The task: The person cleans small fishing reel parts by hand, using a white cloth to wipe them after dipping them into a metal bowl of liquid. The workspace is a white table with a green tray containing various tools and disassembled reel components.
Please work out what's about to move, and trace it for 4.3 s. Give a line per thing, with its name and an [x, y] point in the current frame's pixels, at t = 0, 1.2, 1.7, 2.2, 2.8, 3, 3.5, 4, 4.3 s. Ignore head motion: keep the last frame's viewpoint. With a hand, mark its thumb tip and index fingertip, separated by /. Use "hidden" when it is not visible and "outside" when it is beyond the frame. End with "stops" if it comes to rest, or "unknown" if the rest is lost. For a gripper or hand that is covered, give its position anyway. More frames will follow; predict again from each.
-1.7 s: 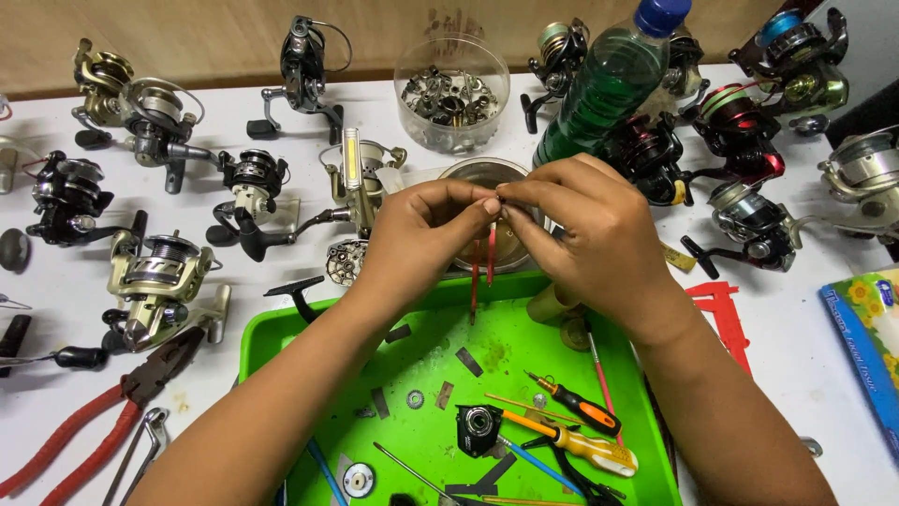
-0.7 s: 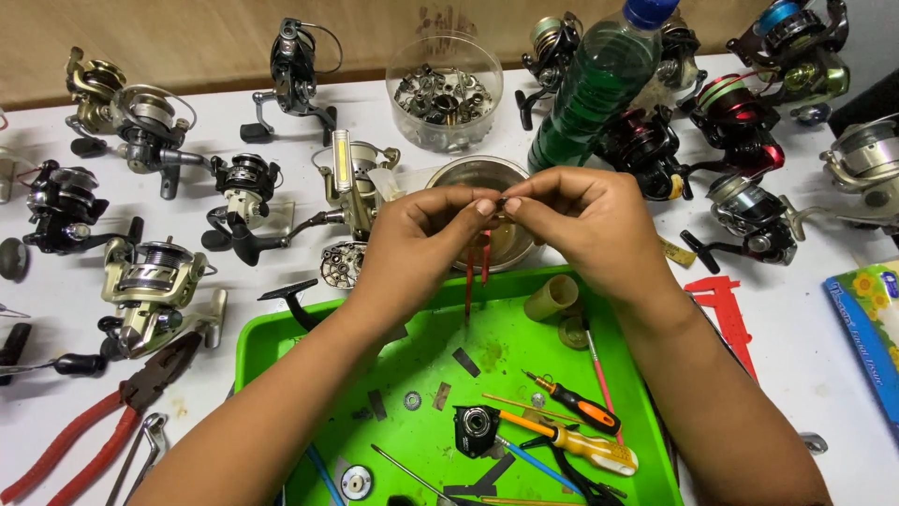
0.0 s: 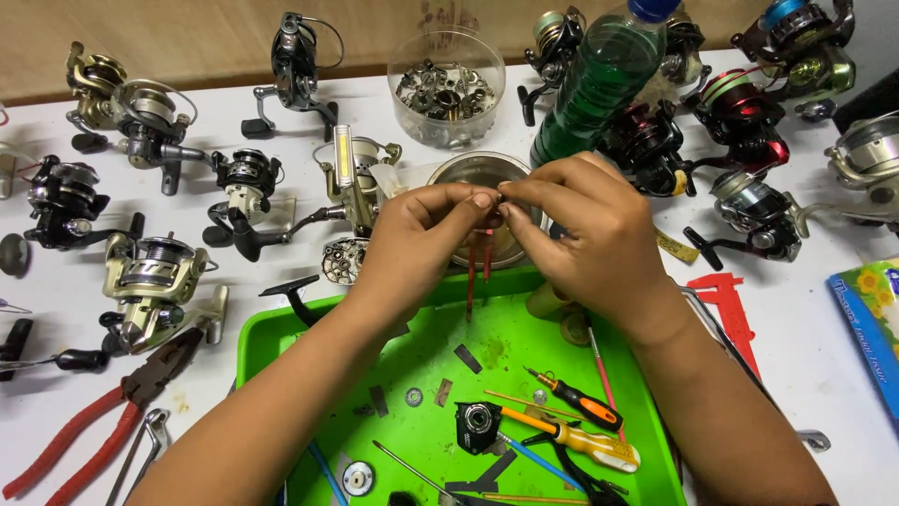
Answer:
small metal ball bearing: [499, 200] [501, 193] [506, 191] [503, 197] [514, 202] [513, 204] [518, 196] hidden hidden
left hand: [488, 201]/[498, 197] [485, 198]/[500, 190] [492, 203]/[506, 189] [490, 204]/[506, 205] [500, 219]/[513, 213] [496, 213]/[512, 205] [506, 221]/[522, 207] [485, 199]/[505, 175] [486, 206]/[504, 184]
right hand: [508, 197]/[504, 192] [504, 191]/[498, 188] [512, 190]/[506, 180] [503, 202]/[512, 194] [521, 210]/[521, 202] [509, 203]/[523, 205] [529, 212]/[530, 198] [541, 338]/[537, 325] [549, 337]/[550, 321]

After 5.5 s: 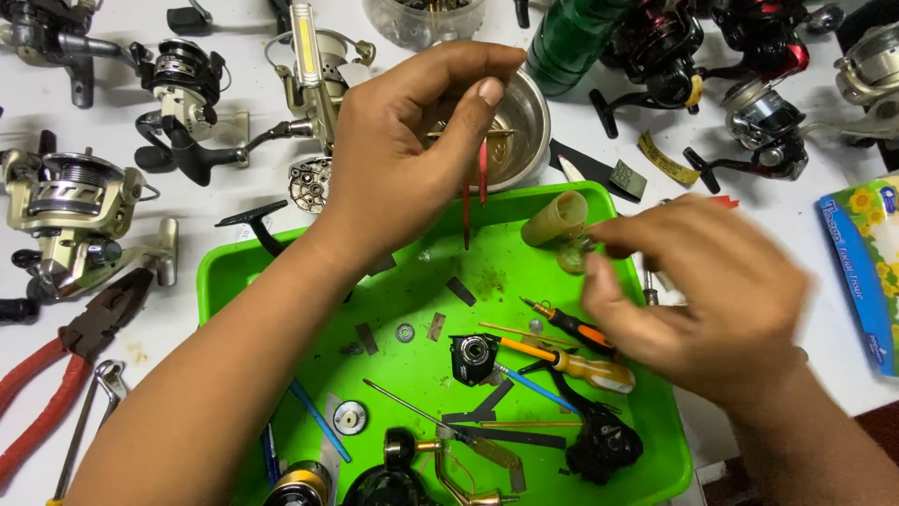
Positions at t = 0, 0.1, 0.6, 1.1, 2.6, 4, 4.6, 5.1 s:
small metal ball bearing: [587, 246] [566, 254] [500, 277] [502, 270] [643, 214] [547, 90] [503, 71] [518, 72]
left hand: [491, 87]/[517, 61] [493, 87]/[519, 61] [493, 90]/[517, 64] [495, 91]/[518, 68] [483, 88]/[509, 67] [495, 81]/[520, 62] [497, 85]/[499, 79] [499, 67]/[518, 66]
right hand: [593, 245]/[600, 239] [522, 295]/[524, 260] [503, 282]/[518, 284] [504, 283]/[518, 274] [654, 213]/[654, 203] [551, 94]/[551, 77] [521, 80]/[509, 62] [523, 70]/[516, 58]

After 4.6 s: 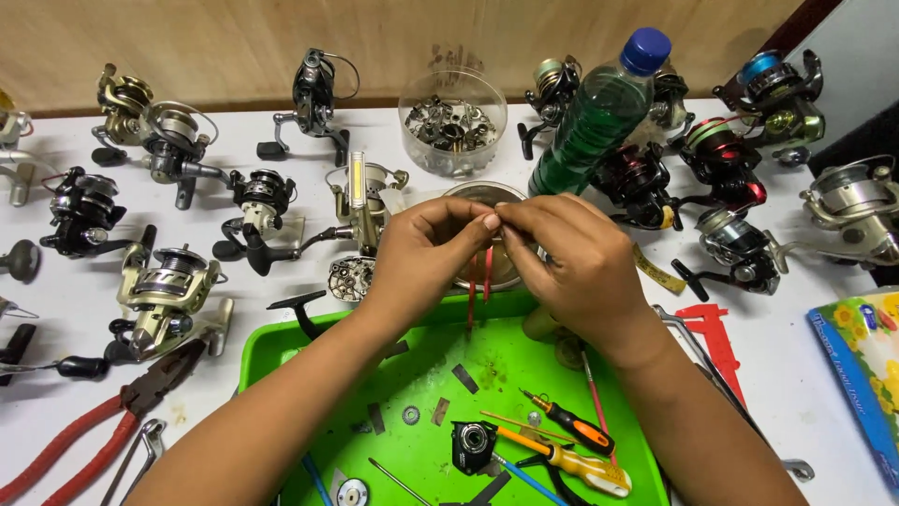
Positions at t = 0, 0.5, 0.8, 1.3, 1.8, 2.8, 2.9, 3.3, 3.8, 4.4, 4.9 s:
small metal ball bearing: [496, 212] [505, 217] [503, 219] [503, 221] [510, 229] hidden hidden hidden hidden hidden hidden
left hand: [493, 219]/[496, 214] [491, 213]/[506, 211] [493, 219]/[506, 214] [493, 224]/[509, 221] [500, 232]/[511, 226] [504, 242]/[501, 230] [503, 244]/[500, 232] [499, 251]/[502, 242] [500, 251]/[506, 243] [493, 258]/[507, 252] [498, 269]/[512, 264]
right hand: [507, 222]/[497, 210] [508, 215]/[502, 208] [507, 222]/[503, 211] [505, 227]/[502, 221] [515, 240]/[514, 229] [504, 229]/[496, 226] [505, 234]/[495, 234] [505, 241]/[492, 242] [501, 244]/[502, 242] [503, 247]/[488, 241] [504, 258]/[499, 250]

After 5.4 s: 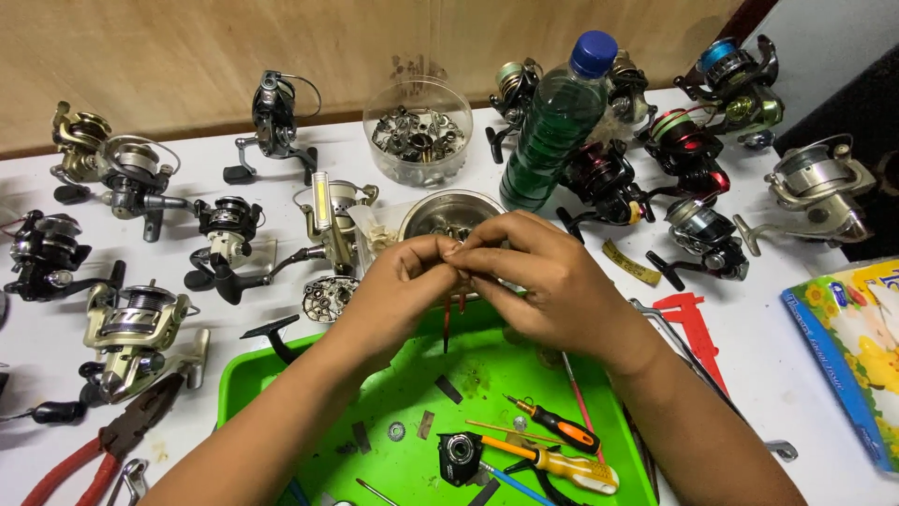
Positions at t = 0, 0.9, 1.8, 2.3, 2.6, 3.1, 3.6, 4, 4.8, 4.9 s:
small metal ball bearing: [461, 246] [466, 239] [473, 235] [470, 242] [471, 242] [477, 242] [462, 236] [465, 234] [440, 251] [437, 244]
left hand: [462, 274]/[479, 267] [470, 247]/[479, 246] [466, 255]/[481, 242] [460, 249]/[474, 239] [460, 250]/[473, 242] [458, 262]/[472, 247] [456, 250]/[467, 236] [451, 249]/[466, 236] [448, 256]/[446, 257] [441, 251]/[439, 256]
right hand: [468, 270]/[460, 267] [478, 248]/[469, 249] [486, 249]/[478, 244] [480, 252]/[472, 248] [468, 256]/[469, 251] [493, 256]/[487, 238] [465, 240]/[463, 231] [465, 240]/[469, 227] [458, 260]/[439, 243] [470, 266]/[450, 247]

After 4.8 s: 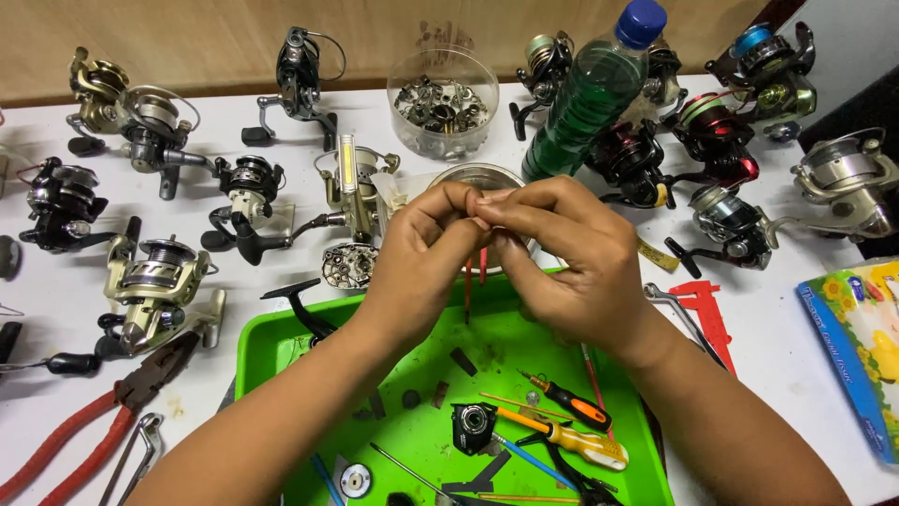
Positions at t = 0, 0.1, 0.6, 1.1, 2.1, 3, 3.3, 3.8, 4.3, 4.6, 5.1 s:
left hand: [482, 224]/[482, 224] [478, 218]/[476, 222] [486, 219]/[483, 228] [495, 219]/[495, 226] [486, 235]/[504, 228] [466, 218]/[468, 216] [483, 226]/[484, 229] [497, 246]/[518, 241] [496, 258]/[510, 259] [501, 263]/[520, 259] [482, 243]/[492, 239]
right hand: [497, 227]/[481, 206] [509, 233]/[491, 211] [513, 240]/[487, 208] [502, 241]/[493, 206] [510, 248]/[485, 210] [533, 257]/[496, 257] [523, 248]/[493, 225] [519, 247]/[484, 214] [519, 253]/[486, 219] [519, 246]/[489, 221] [517, 254]/[492, 225]

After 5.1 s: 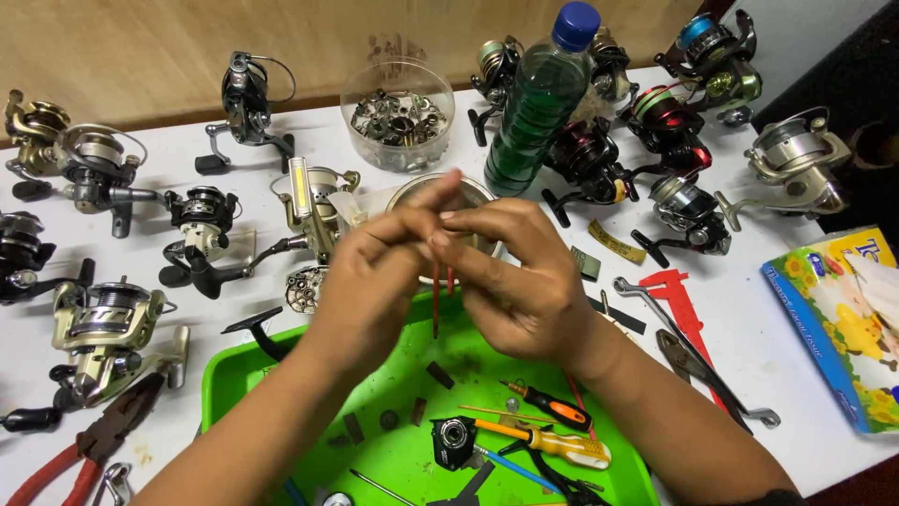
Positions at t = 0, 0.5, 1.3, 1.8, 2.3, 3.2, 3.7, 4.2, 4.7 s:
small metal ball bearing: hidden [438, 228] [438, 231] [428, 224] [468, 228] [463, 234] [461, 235] hidden hidden
left hand: [434, 258]/[441, 254] [429, 251]/[424, 248] [439, 242]/[445, 244] [430, 234]/[431, 238] [448, 232]/[467, 227] [460, 245]/[461, 243] [453, 240]/[458, 244] [416, 209]/[429, 199] [406, 207]/[422, 193]
right hand: [471, 266]/[437, 241] [470, 266]/[436, 245] [484, 247]/[454, 217] [510, 252]/[471, 264] [473, 233]/[472, 213] [461, 247]/[469, 236] [465, 242]/[470, 234] [477, 234]/[485, 227] [467, 247]/[464, 243]

